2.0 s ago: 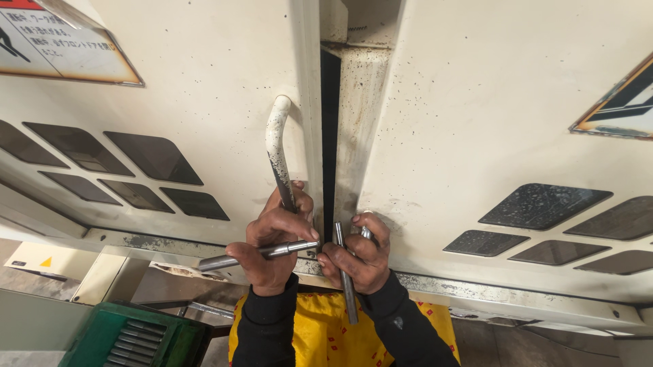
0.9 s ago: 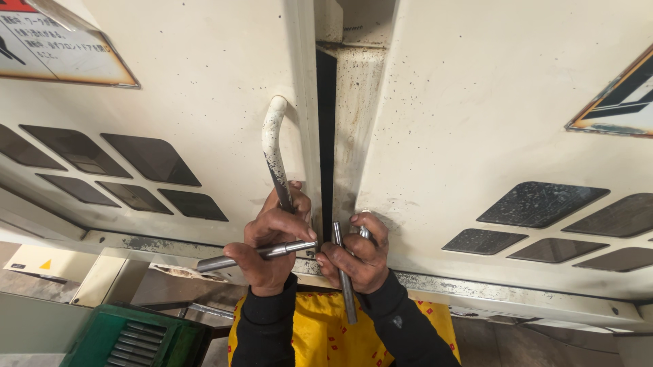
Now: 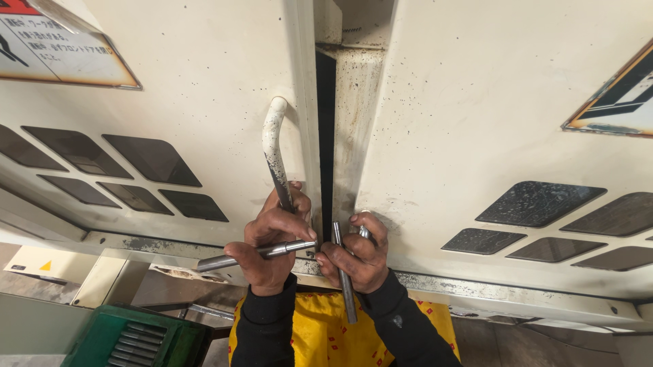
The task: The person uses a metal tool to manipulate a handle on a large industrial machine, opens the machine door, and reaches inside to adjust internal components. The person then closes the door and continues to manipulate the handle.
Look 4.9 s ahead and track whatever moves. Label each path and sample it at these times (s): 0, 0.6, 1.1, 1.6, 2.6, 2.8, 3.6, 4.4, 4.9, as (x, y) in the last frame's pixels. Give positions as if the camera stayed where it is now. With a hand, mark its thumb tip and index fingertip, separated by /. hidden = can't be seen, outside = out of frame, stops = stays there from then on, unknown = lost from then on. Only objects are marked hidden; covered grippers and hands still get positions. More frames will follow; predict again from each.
cream sliding door with red warning label and long handle: (165, 129) (165, 129) (165, 132) (100, 132) outside outside stops
cream sliding door with splattered windows and chrome handle: (508, 145) (508, 145) (508, 145) (514, 141) (513, 229) hidden hidden hidden hidden
steel shaft with stepped tip: (256, 254) (256, 255) (256, 254) (175, 238) (69, 173) (53, 163) (106, 176) (144, 185) (133, 186)
steel shaft: (344, 272) (343, 273) (345, 273) (354, 270) (479, 307) (363, 242) (228, 166) (148, 93) (112, 71)
machined steel shaft: hidden hidden hidden hidden (97, 77) (97, 77) (176, 91) (143, 172) (129, 171)
left hand: (219, 252)/(304, 238) (218, 252)/(303, 238) (221, 248)/(305, 232) (156, 215)/(237, 213) outside (67, 155)/(55, 133) (169, 91)/(169, 93) (145, 189)/(140, 171) (135, 176)/(132, 169)
right hand: (314, 257)/(324, 248) (313, 256)/(324, 249) (318, 251)/(326, 245) (330, 245)/(345, 243) (487, 269)/(487, 254) (267, 245)/(264, 224) (229, 183)/(230, 170) (157, 99)/(187, 93) (118, 70)/(143, 63)

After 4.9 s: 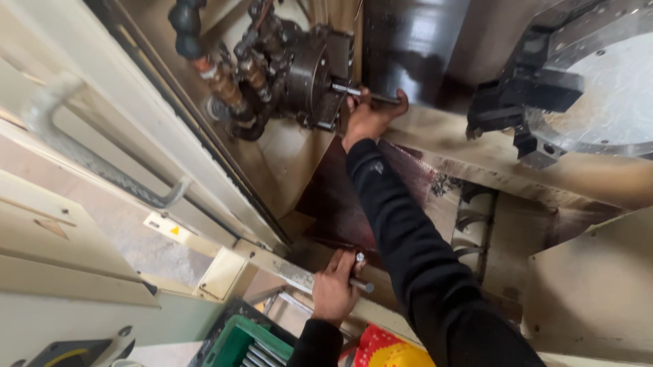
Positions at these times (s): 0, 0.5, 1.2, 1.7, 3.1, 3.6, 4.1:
steel shaft with stepped tip: (357, 283) (355, 289) (353, 296) hidden outside outside outside
machined steel shaft: (359, 261) (355, 262) (352, 268) (365, 293) outside outside outside
left hand: (360, 264)/(358, 252) (356, 269)/(353, 253) (355, 269)/(353, 257) (368, 286)/(372, 272) outside outside outside
right hand: (366, 89)/(403, 81) (334, 105)/(370, 90) (333, 103)/(385, 85) (400, 309)/(412, 260) outside outside outside

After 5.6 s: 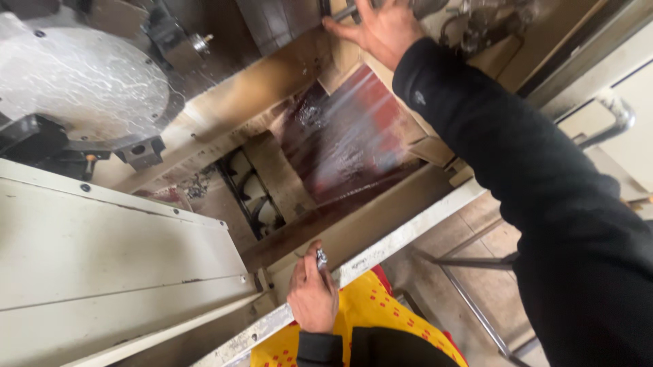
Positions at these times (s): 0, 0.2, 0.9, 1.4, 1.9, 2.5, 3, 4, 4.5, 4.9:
cream sliding door with splattered windows and chrome handle: (612, 112) (612, 112) (612, 112) (612, 112) (547, 135) (574, 126) (469, 169) outside (178, 343) (178, 343)
machined steel shaft: (321, 263) (324, 259) (332, 248) (328, 244) (324, 248) (323, 247) (287, 321) outside outside outside
machined steel shaft: (324, 268) (327, 263) (335, 251) (332, 247) (328, 251) (327, 248) (288, 311) outside outside outside
left hand: (322, 269)/(315, 242) (325, 268)/(317, 240) (328, 254)/(320, 231) (326, 254)/(316, 230) (325, 261)/(315, 240) (324, 256)/(315, 239) (295, 306)/(293, 296) outside outside outside
right hand: (361, 13)/(310, 2) (351, 18)/(308, 4) (189, 22)/(190, 25) (271, 45)/(269, 2) (588, 108)/(555, 88) (585, 109)/(571, 97) (401, 234)/(422, 202) (227, 332)/(227, 290) (238, 314)/(243, 271) (239, 311)/(237, 274)

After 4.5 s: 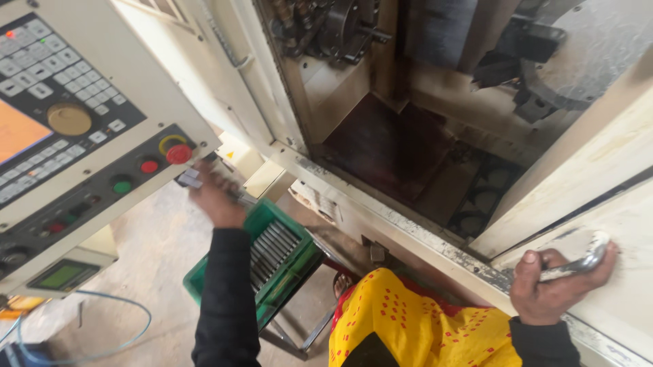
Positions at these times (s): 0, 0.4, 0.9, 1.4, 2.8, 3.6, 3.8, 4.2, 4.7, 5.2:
cream sliding door with red warning label and long handle: (235, 66) (219, 39) (245, 29) (333, 68) (489, 88) (591, 225) (591, 225) (591, 225) hidden hidden
cream sliding door with splattered windows and chrome handle: (602, 260) (602, 260) (602, 260) (602, 260) outside outside stops
machined steel shaft: (214, 188) (240, 71) (287, 112) (409, 174) (452, 245) outside outside outside outside outside
machined steel shaft: (218, 183) (245, 69) (292, 110) (418, 170) (459, 243) outside outside outside outside outside
left hand: (198, 160)/(209, 168) (242, 19)/(254, 32) (296, 73)/(304, 89) (442, 180)/(442, 181) (464, 236)/(482, 246) (527, 363)/(541, 359) outside outside outside (508, 361)/outside
right hand: (537, 255)/(610, 247) (534, 255)/(583, 241) (527, 251)/(538, 241) (527, 254)/(536, 245) (500, 265)/(506, 254) outside outside outside outside outside

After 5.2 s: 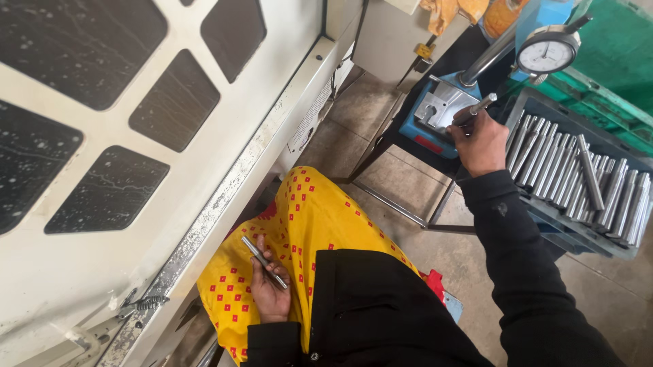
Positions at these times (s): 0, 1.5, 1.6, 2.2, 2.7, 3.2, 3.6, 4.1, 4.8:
machined steel shaft: (473, 112) (481, 105) (482, 102) (485, 96) (486, 93) (489, 91) (287, 236) (277, 264) (279, 263)
machined steel shaft: (264, 262) (264, 262) (263, 261) (263, 261) (262, 262) (262, 258) (270, 255) (267, 267) (288, 228)
left hand: (250, 257)/(260, 235) (249, 257)/(257, 236) (249, 257)/(257, 236) (248, 257)/(255, 236) (247, 256)/(254, 235) (249, 258)/(250, 235) (249, 264)/(258, 235) (263, 266)/(280, 250) (258, 265)/(268, 240)
right hand: (451, 127)/(460, 120) (457, 122)/(463, 117) (457, 119)/(463, 114) (458, 112)/(466, 109) (456, 109)/(464, 106) (462, 97)/(471, 96) (301, 261)/(299, 252) (289, 286)/(287, 266) (297, 256)/(294, 248)

